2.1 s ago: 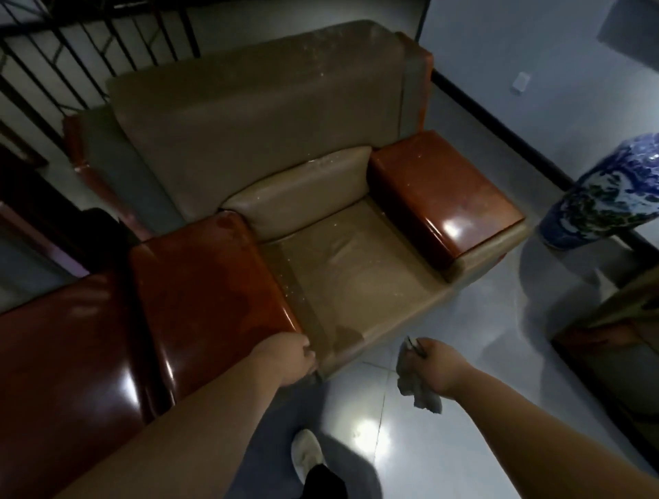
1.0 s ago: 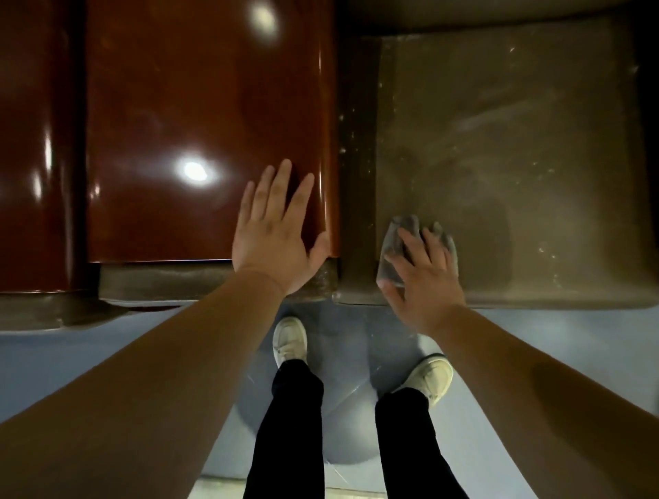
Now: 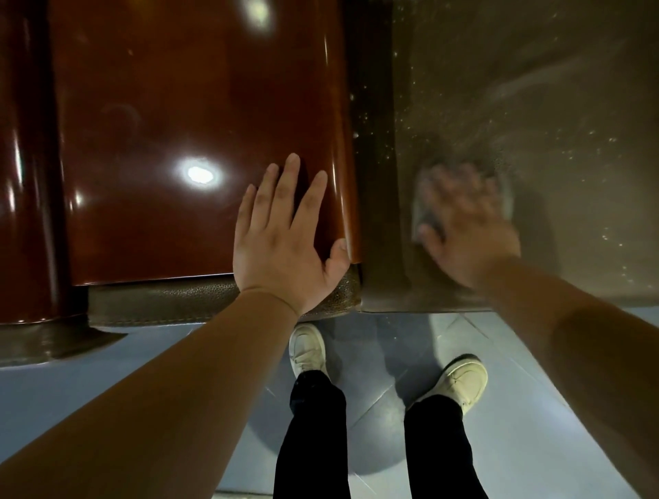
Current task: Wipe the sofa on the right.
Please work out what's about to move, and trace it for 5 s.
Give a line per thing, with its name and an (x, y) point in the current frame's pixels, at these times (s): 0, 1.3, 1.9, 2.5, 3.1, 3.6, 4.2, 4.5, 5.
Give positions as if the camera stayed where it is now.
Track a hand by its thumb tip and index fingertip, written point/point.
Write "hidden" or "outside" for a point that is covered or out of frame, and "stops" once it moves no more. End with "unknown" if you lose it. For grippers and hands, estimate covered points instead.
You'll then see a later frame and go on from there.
grey cleaning cloth: (461, 203) (475, 110) (400, 136) (450, 99) (433, 77) (378, 86) (454, 16) (399, 69) (408, 21)
left hand: (334, 233)/(310, 173) (311, 128)/(276, 72) (312, 129)/(276, 70) (312, 131)/(276, 74) (313, 31)/outside (317, 34)/outside (316, 31)/outside outside outside
right hand: (422, 222)/(429, 177) (437, 121)/(456, 84) (370, 167)/(369, 126) (412, 121)/(423, 78) (383, 120)/(385, 70) (351, 129)/(341, 77) (422, 29)/(436, 1) (384, 97)/(374, 70) (388, 57)/(381, 13)

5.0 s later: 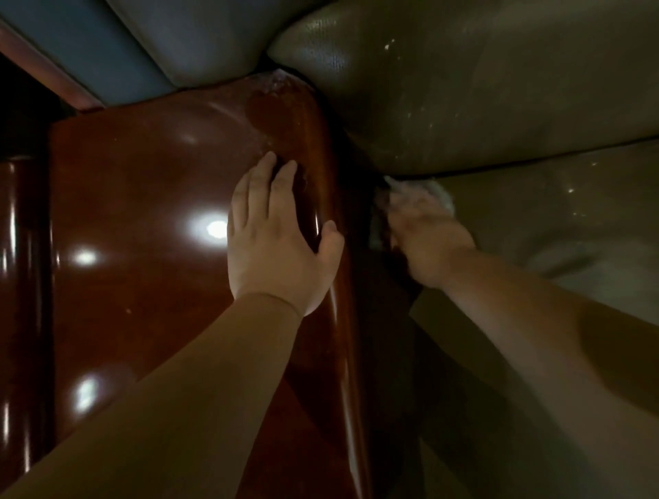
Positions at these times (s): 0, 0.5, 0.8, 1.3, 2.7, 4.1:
grey cleaning cloth: (414, 206) (428, 200) (408, 200) (372, 205) (390, 209) (509, 265)
left hand: (327, 218)/(285, 161) (328, 220)/(285, 163) (327, 219)/(285, 163) (327, 218)/(285, 161) (327, 221)/(284, 163) (474, 255)/(447, 217)
right hand: (394, 238)/(385, 196) (395, 222)/(396, 190) (365, 214)/(370, 178) (348, 238)/(337, 207) (356, 228)/(352, 201) (486, 315)/(460, 268)

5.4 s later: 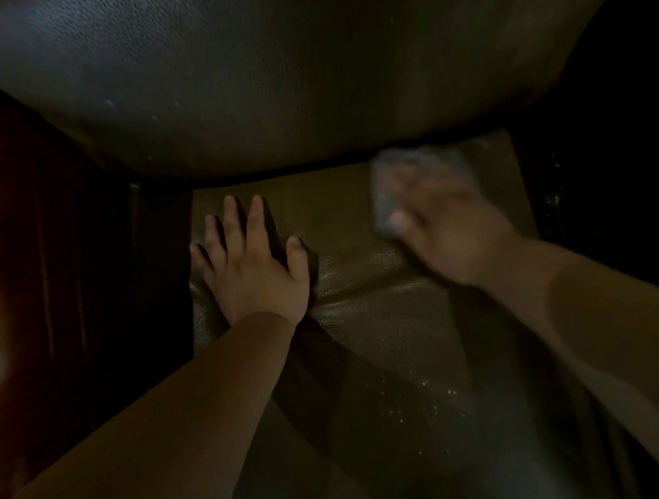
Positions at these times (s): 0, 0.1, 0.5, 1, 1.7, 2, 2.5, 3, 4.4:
grey cleaning cloth: (422, 187) (509, 161) (514, 156) (507, 162) (541, 203) (545, 221) (460, 276) (486, 326) (570, 349)
left hand: (288, 238)/(250, 199) (288, 239)/(250, 200) (289, 235)/(250, 198) (379, 218)/(351, 170) (372, 225)/(345, 177) (372, 226)/(344, 176) (373, 226)/(346, 177) (369, 251)/(347, 197) (347, 414)/(319, 344)
right hand: (395, 207)/(387, 168) (480, 159)/(490, 133) (485, 162)/(504, 129) (471, 162)/(484, 130) (497, 195)/(537, 171) (495, 224)/(533, 189) (414, 320)/(419, 254) (452, 364)/(449, 290) (533, 349)/(559, 301)

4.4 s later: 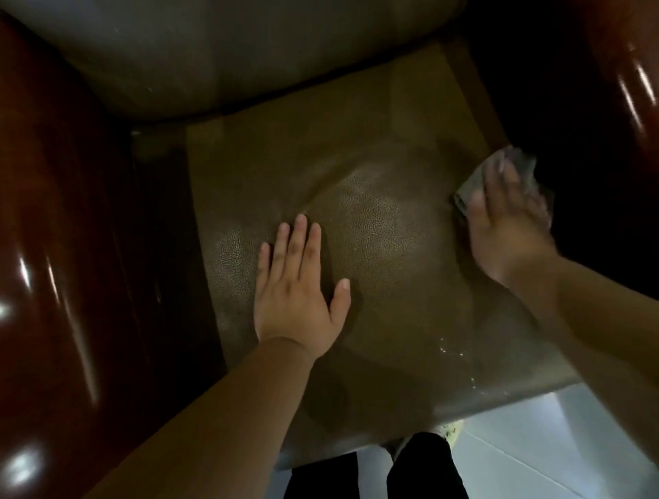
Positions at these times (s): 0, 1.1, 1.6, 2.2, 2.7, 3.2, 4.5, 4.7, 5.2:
grey cleaning cloth: (505, 190) (288, 277) (419, 273) (538, 299) (474, 397) (515, 384) (279, 351) (266, 277) (231, 325)
left hand: (340, 274)/(310, 226) (282, 334)/(231, 292) (321, 345)/(296, 294) (394, 331)/(374, 274) (433, 333)/(425, 275) (429, 333)/(426, 277) (233, 384)/(202, 341) (238, 385)/(201, 345) (235, 411)/(186, 373)
right hand: (474, 190)/(495, 163) (285, 321)/(260, 283) (397, 313)/(393, 253) (481, 316)/(507, 267) (447, 457)/(436, 383) (478, 421)/(487, 356) (272, 395)/(246, 347) (236, 318)/(235, 268) (234, 370)/(206, 343)

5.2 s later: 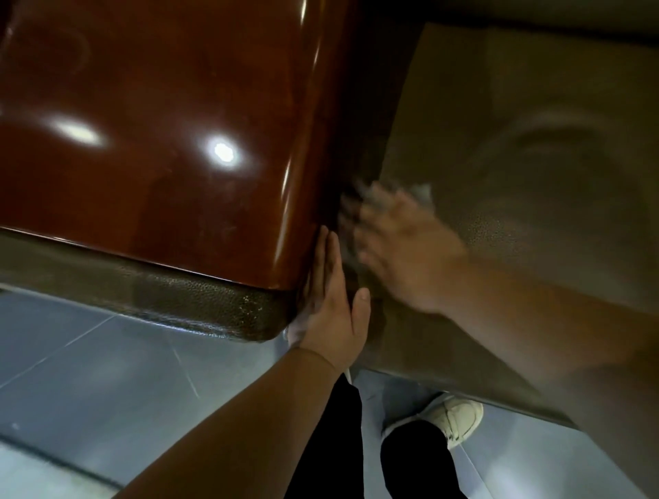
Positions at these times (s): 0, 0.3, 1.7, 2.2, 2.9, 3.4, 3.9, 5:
grey cleaning cloth: (383, 218) (496, 171) (390, 140) (345, 283) (370, 246) (441, 162) (410, 179) (380, 148)
left hand: (362, 287)/(329, 235) (372, 291)/(344, 239) (328, 151)/(330, 92) (323, 149)/(329, 93) (322, 144)/(327, 91) (321, 143)/(329, 93) (322, 144)/(328, 91) (330, 159)/(332, 94)
right hand: (365, 257)/(350, 222) (460, 188)/(467, 147) (338, 166)/(347, 128) (311, 325)/(312, 277) (346, 280)/(341, 246) (389, 175)/(410, 143) (356, 211)/(367, 174) (379, 157)/(372, 140)

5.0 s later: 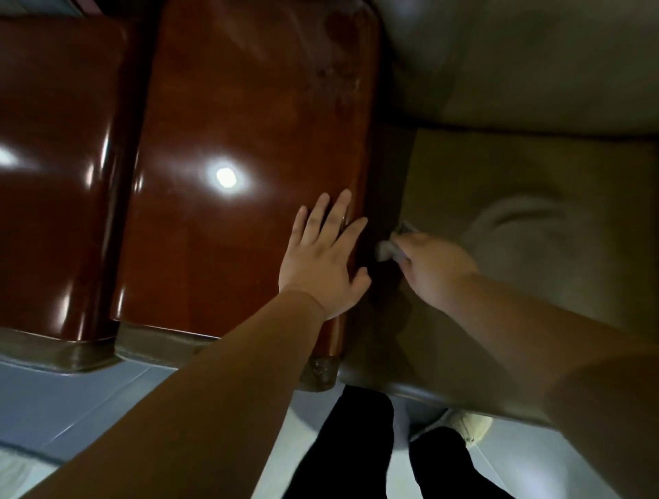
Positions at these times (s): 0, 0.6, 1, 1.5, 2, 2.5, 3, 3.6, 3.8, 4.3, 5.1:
grey cleaning cloth: (395, 245) outside hidden hidden hidden hidden outside outside outside outside outside
left hand: (364, 265)/(360, 217) (287, 66)/(302, 49) unknown
right hand: (395, 254)/(389, 237) outside unknown

